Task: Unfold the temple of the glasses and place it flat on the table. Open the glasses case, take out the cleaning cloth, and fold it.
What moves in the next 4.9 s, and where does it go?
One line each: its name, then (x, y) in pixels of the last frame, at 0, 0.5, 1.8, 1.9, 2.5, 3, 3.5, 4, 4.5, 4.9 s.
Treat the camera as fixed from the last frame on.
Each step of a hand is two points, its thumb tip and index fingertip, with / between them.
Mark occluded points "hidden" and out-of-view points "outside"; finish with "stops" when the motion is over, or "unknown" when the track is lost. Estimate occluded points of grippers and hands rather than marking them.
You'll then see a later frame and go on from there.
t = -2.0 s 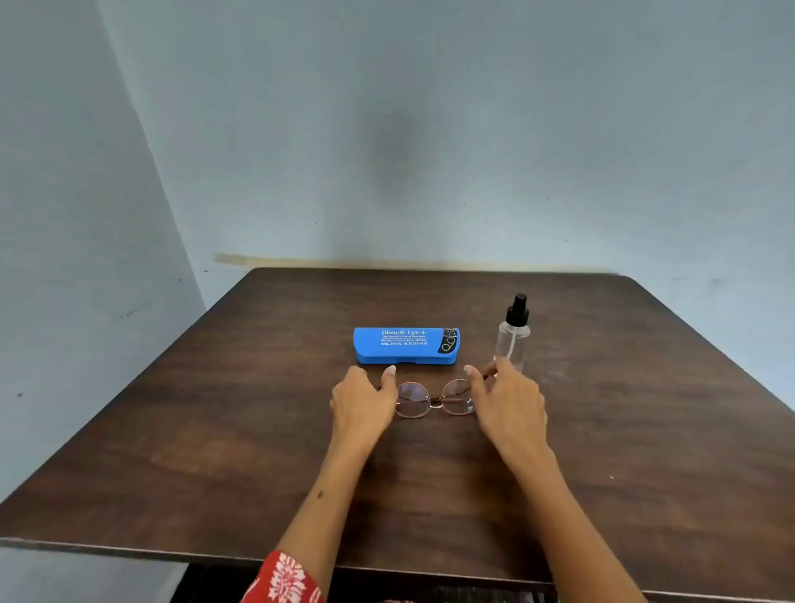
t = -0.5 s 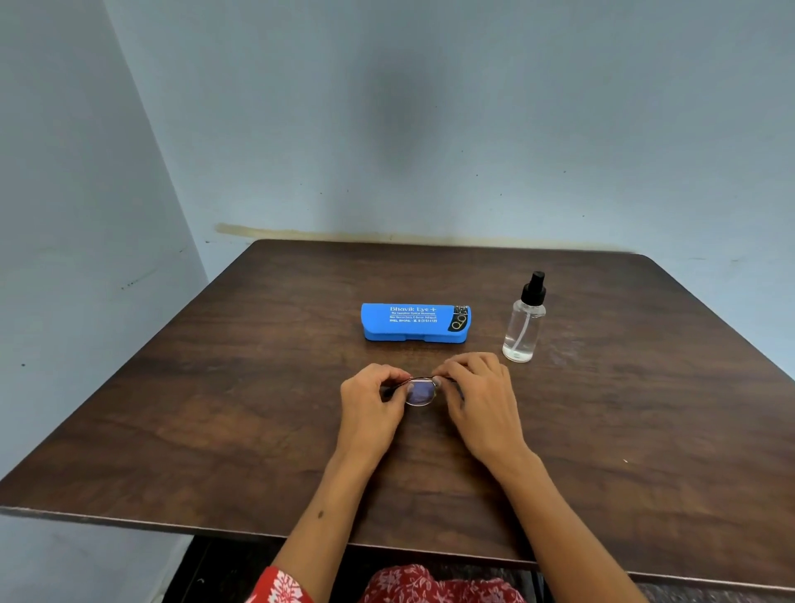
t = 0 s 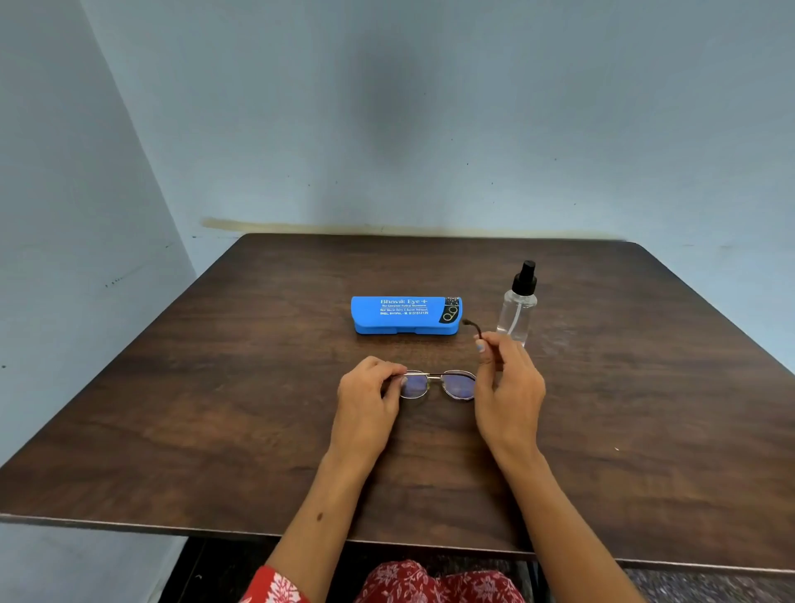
metal-framed glasses: (436, 380) (445, 384) (460, 385) stops
blue glasses case: (406, 315) (406, 315) (406, 315) (406, 315) (394, 315) (363, 322) (362, 318) stops
left hand: (400, 376)/(405, 364) (415, 388)/(413, 387) (347, 348)/(331, 305) (348, 349)/(332, 306) (358, 348)/(328, 298) (338, 344)/(322, 305) (344, 350)/(319, 296) (343, 350)/(310, 298) (340, 349)/(308, 296) (336, 347)/(305, 297)
right hand: (484, 342)/(478, 337) (515, 344)/(507, 335) (333, 376)/(320, 349) (333, 374)/(328, 325) (375, 322)/(390, 288) (352, 323)/(349, 313) (353, 293)/(345, 287) (348, 283)/(352, 260) (374, 320)/(391, 307) (379, 315)/(390, 306)

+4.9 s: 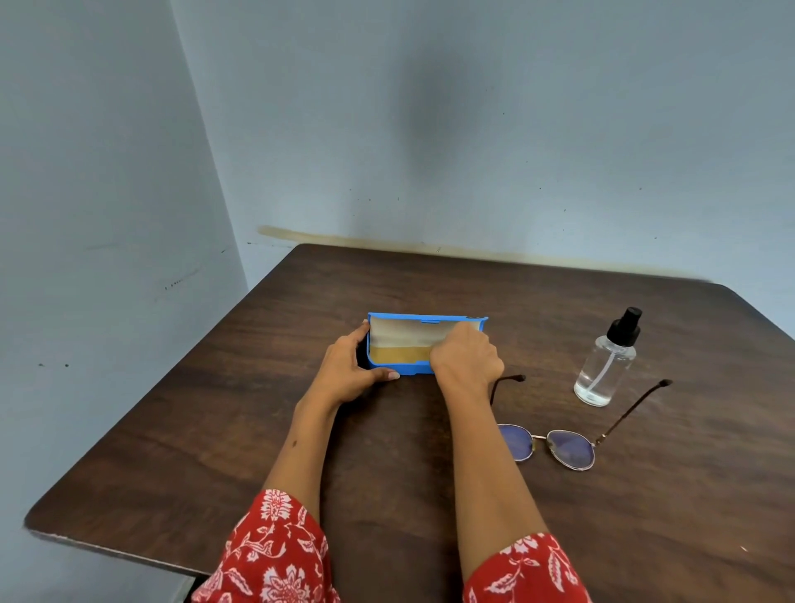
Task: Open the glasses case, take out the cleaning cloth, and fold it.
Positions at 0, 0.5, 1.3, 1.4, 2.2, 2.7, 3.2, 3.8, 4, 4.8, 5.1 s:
yellow cleaning cloth: (410, 354) (433, 380) (510, 469) (511, 481) (481, 514) (499, 497) (498, 487) (492, 495) (483, 497) (489, 499) (484, 494)
left hand: (397, 377)/(365, 319) (396, 374)/(364, 317) (546, 480)/(536, 462) (535, 499)/(539, 484) (483, 482)/(499, 454) (482, 457)/(441, 422) (489, 480)/(487, 451) (489, 482)/(477, 449) (485, 484)/(470, 454) (482, 514)/(467, 463) (463, 476)/(450, 438)
right hand: (448, 348)/(459, 338) (463, 282)/(455, 286) (512, 351)/(482, 348) (523, 355)/(504, 339) (486, 481)/(501, 438) (496, 450)/(509, 423) (505, 435)/(515, 418) (492, 435)/(528, 376) (487, 451)/(532, 371) (491, 505)/(481, 460) (501, 475)/(496, 490)

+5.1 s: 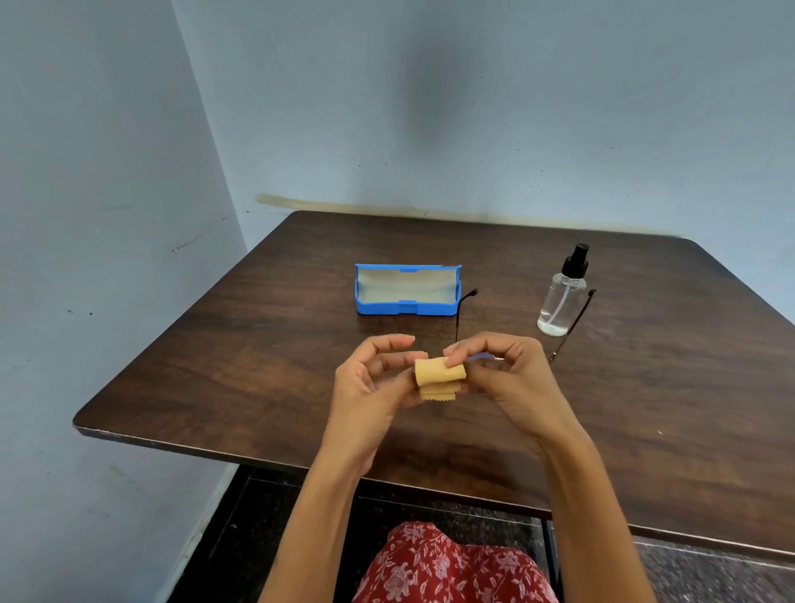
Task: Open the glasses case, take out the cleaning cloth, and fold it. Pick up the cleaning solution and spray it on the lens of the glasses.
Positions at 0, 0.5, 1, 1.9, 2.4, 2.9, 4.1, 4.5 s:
metal-framed glasses: (484, 357) (484, 357) (484, 357) (484, 357) (484, 357) (484, 357) (496, 338) (473, 314)
yellow cleaning cloth: (440, 377) (424, 397) stops
clear spray bottle with black nozzle: (564, 293) (564, 293) (564, 293) hidden hidden (593, 361) (541, 346) (499, 323)
left hand: (425, 368)/(416, 341) (419, 388)/(426, 378) (417, 401)/(429, 374) (656, 299)/(570, 295) (691, 331)/(615, 310) (567, 369)/(565, 360) (457, 334)/(461, 323) (435, 312)/(436, 302)
right hand: (457, 370)/(447, 370) (425, 400)/(425, 390) (440, 399)/(432, 384) unknown

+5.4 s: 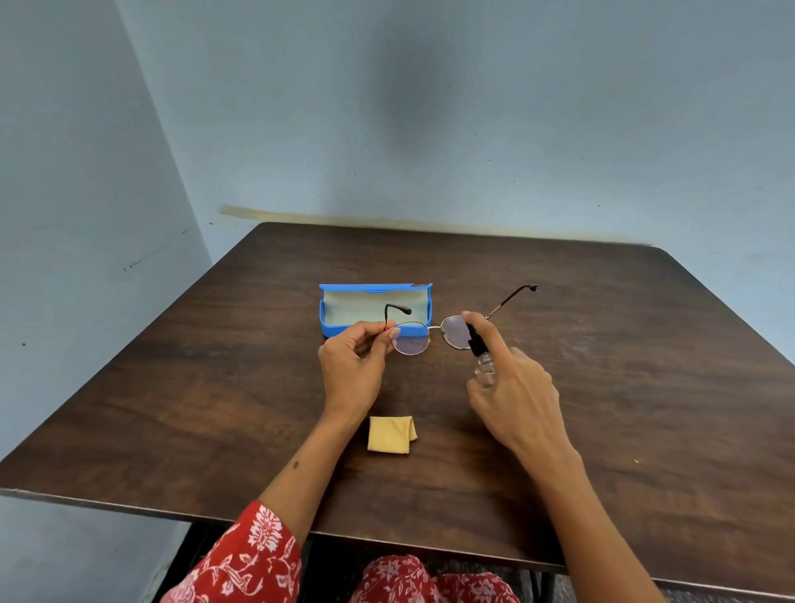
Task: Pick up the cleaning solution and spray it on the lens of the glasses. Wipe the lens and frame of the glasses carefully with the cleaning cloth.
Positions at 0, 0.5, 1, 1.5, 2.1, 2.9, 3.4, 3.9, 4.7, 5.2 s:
metal-framed glasses: (435, 329) (434, 327) (424, 323) (423, 325) (421, 328) (451, 338) (450, 335) (449, 335) (436, 326) (445, 329)
yellow cleaning cloth: (391, 434) (391, 434) (391, 434) (391, 434) (388, 438) (418, 342) (422, 340) (423, 338) (475, 352) (476, 348)
clear spray bottle with black nozzle: (487, 367) (496, 367) (539, 315) stops
left hand: (394, 332)/(392, 319) (392, 330)/(389, 316) (383, 326)/(377, 314) (380, 327)/(376, 313) (378, 328)/(376, 314) (415, 338)/(412, 329) (410, 339)/(410, 327) (406, 333)/(406, 325) (393, 330)/(395, 321) (402, 332)/(399, 321)
right hand: (481, 373)/(466, 304) (493, 372)/(479, 303) (516, 311)/(537, 298) (516, 327)/(566, 296) (368, 440)/(389, 427) (428, 351)/(423, 347) (427, 360)/(422, 341) (429, 360)/(422, 341) (473, 351)/(474, 331) (475, 348)/(486, 317)

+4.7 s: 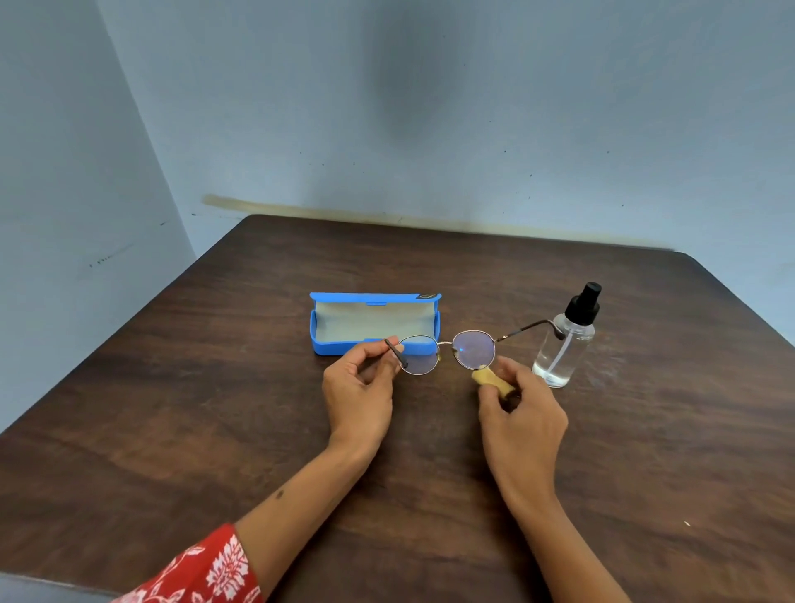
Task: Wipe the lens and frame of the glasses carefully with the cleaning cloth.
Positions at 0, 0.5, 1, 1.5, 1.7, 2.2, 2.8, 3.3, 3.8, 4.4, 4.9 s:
yellow cleaning cloth: (492, 380) (493, 375) (486, 371) (420, 361) (423, 361) (427, 364) (420, 368) (427, 367) (415, 370) stops
right hand: (489, 380)/(491, 354) (492, 375)/(505, 339) (490, 375)/(489, 367) (432, 393)/(415, 366) (432, 386)/(421, 360) (435, 398)/(427, 363) (429, 402)/(417, 371) (434, 402)/(424, 372) (422, 405)/(411, 380) (424, 405)/(414, 378) (424, 403)/(415, 366)

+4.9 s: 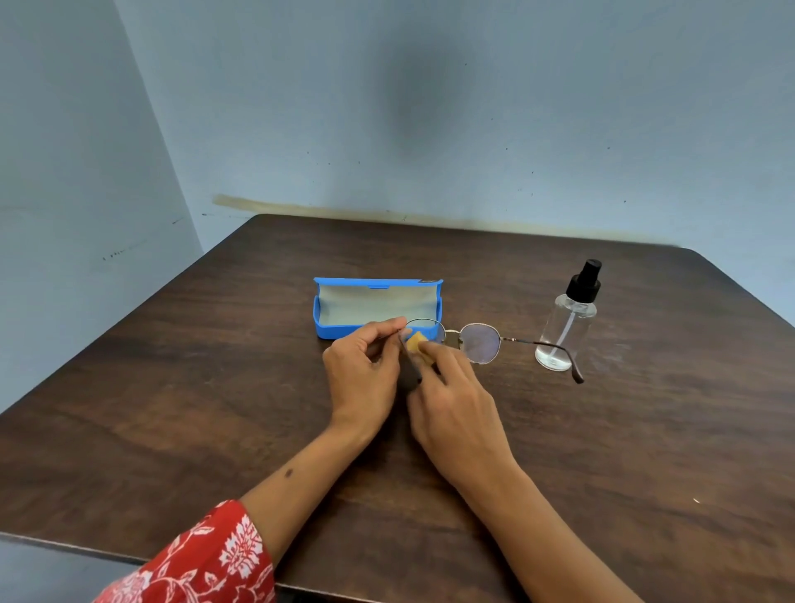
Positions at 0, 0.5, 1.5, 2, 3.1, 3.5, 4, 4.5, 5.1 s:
metal-framed glasses: (452, 333) (469, 334) (467, 333) (459, 334) (471, 333) (466, 330) (452, 326) stops
yellow cleaning cloth: (417, 344) (435, 326) (429, 326) (422, 332) (434, 321) (431, 322) (418, 341) (418, 335) (423, 339)
right hand: (425, 379)/(416, 344) (445, 358)/(438, 330) (438, 359)/(433, 329) (434, 369)/(427, 334) (439, 362)/(432, 331) (438, 365)/(429, 327) (428, 378)/(418, 346) (427, 377)/(418, 340) (429, 381)/(421, 354)

